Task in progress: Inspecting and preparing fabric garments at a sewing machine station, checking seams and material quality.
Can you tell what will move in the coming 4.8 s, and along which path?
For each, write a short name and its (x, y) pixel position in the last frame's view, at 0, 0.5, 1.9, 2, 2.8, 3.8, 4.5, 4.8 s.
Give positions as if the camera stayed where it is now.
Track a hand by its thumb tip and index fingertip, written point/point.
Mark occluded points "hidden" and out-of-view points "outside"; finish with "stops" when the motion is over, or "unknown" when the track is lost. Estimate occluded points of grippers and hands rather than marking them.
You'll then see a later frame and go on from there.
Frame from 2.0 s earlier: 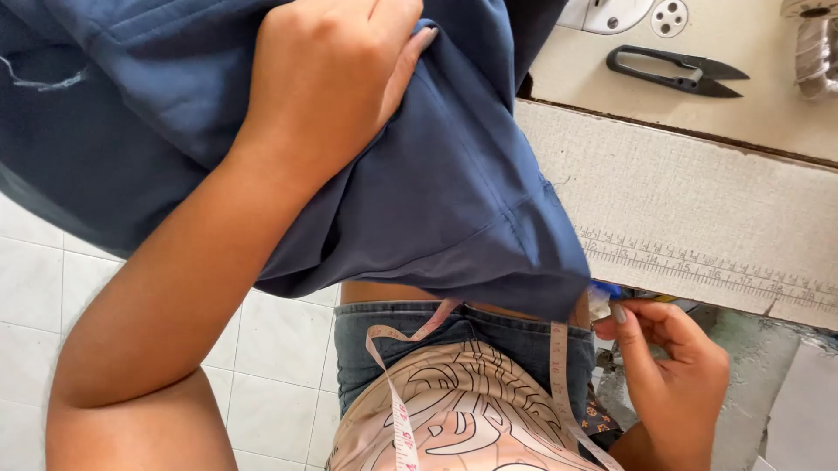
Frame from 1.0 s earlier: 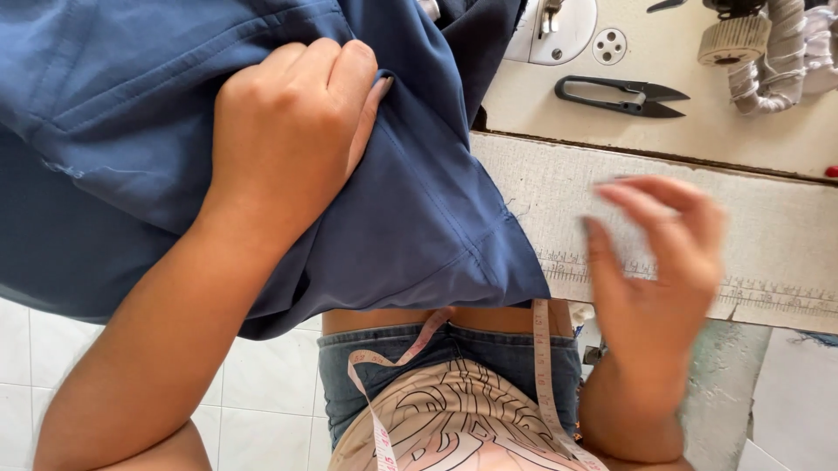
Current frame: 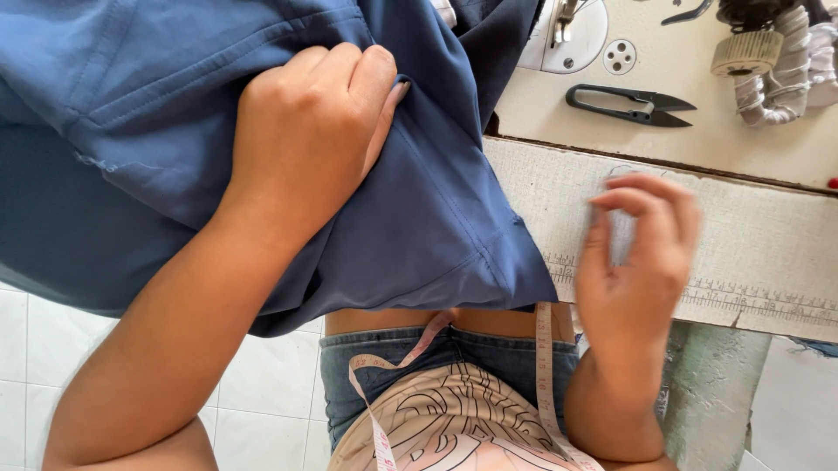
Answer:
blue garment: (321, 170) (321, 176) (306, 177) (303, 176) (307, 179) (303, 184) (302, 182) (313, 179)
right hand: (604, 204)/(597, 204) (529, 228)/(524, 216) (494, 251)/(492, 260) (520, 246)/(522, 249) (553, 249)/(551, 247) (492, 255)/(484, 262) (507, 238)/(502, 244) (628, 317)/(622, 322)

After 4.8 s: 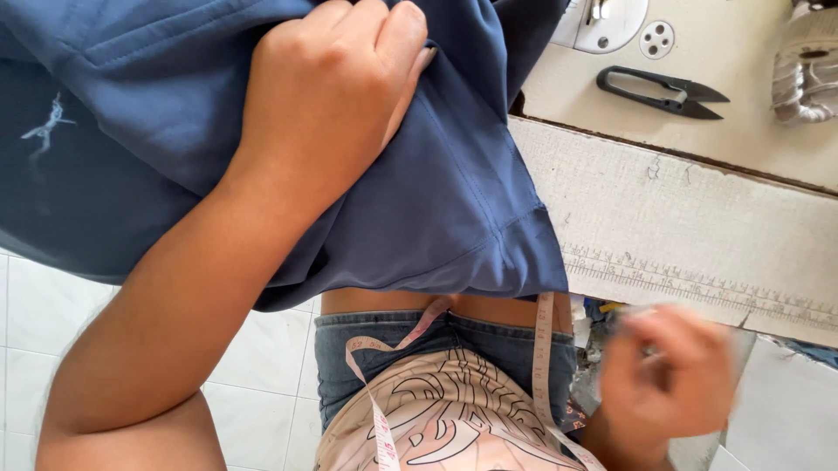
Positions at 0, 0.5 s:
left hand: (422, 46)/(394, 52) (503, 124)/(499, 104)
right hand: (642, 313)/(635, 318) (513, 321)/(526, 327)

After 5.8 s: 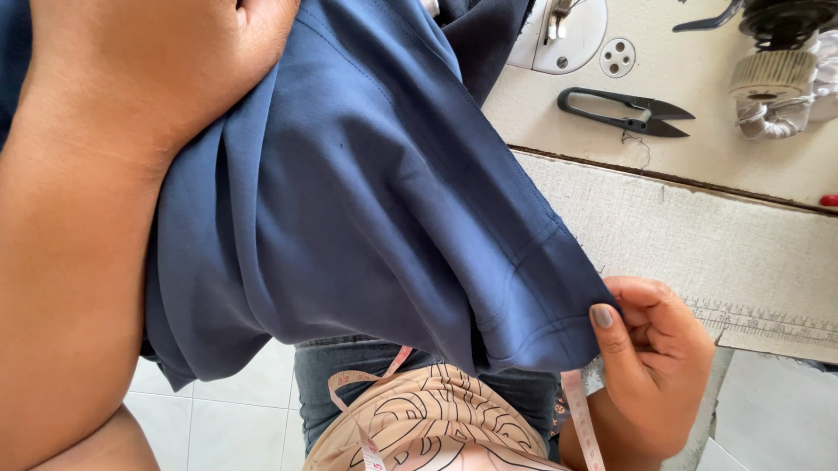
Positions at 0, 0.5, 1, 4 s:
blue garment: (347, 196) (346, 196) (307, 168) (452, 368)
right hand: (600, 304)/(597, 297) (598, 304)/(596, 294) (569, 308)/(587, 287) (756, 275)/(679, 185)

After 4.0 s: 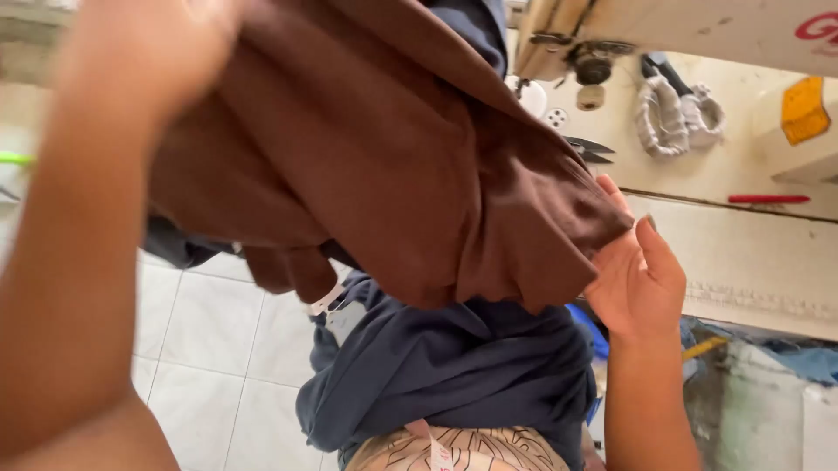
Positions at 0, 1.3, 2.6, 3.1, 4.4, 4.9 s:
brown garment: (367, 150) (412, 137) (418, 162) (430, 147) (409, 185) (387, 172)
left hand: (274, 22)/(227, 9) (551, 237)/(557, 176) (537, 219)/(544, 176) (512, 207)/(523, 215) (362, 318)/(378, 310) (509, 209)/(531, 180)
right hand: (645, 218)/(599, 181) (574, 253)/(588, 211) (648, 252)/(673, 252) (595, 273)/(655, 238) unknown

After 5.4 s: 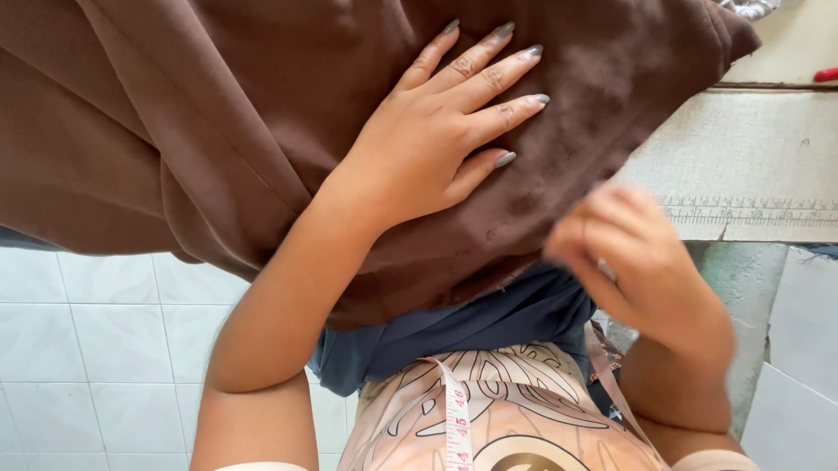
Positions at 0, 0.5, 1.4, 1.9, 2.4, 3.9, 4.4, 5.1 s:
brown garment: (327, 131) (326, 136) (312, 150) (307, 169) (296, 155) (317, 76) (327, 38) (279, 46)
left hand: (507, 151)/(538, 102) (505, 149)/(538, 102) (498, 146)/(535, 106) (503, 147)/(538, 107) (508, 134)/(491, 145) (489, 109)/(479, 124) (408, 118)/(397, 133) (220, 134)/(226, 168)
right hand: (560, 243)/(558, 245) (538, 187)/(533, 191) (483, 321)/(471, 322) (455, 312)/(466, 311) (574, 249)/(597, 265) (691, 95)/(739, 82) (776, 126)/(778, 146) (567, 221)/(570, 225)

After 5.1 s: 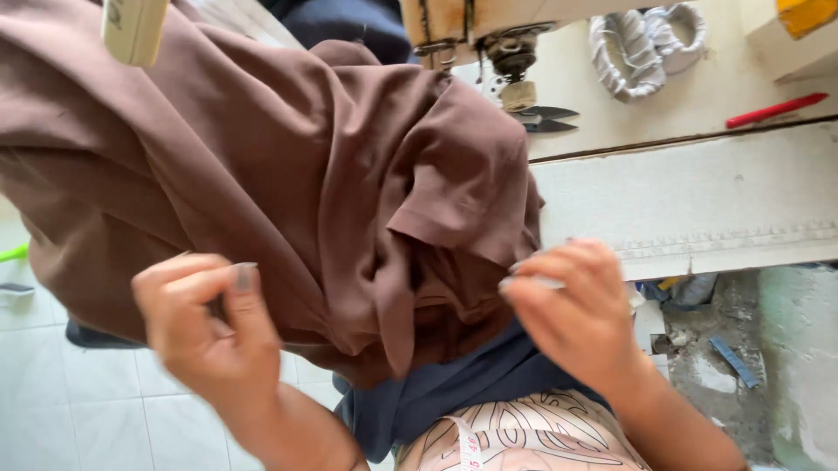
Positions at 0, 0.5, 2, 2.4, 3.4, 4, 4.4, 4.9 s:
brown garment: (275, 196) (267, 207) (250, 220) (263, 212) (275, 212) (271, 214) (276, 217) (269, 219)
left hand: (239, 259)/(245, 279) (432, 167)/(416, 113) (408, 211)/(410, 199) (394, 222)/(427, 210) (433, 229)/(428, 180) (434, 230)/(428, 178) (433, 237)/(428, 178) (418, 235)/(433, 203)
right hand: (517, 279)/(518, 283) (518, 241)/(521, 205) (533, 209)/(526, 198) (491, 221)/(478, 214) (595, 162)/(584, 160) (505, 184)/(510, 188) (567, 170)/(581, 152) (487, 225)/(480, 217)

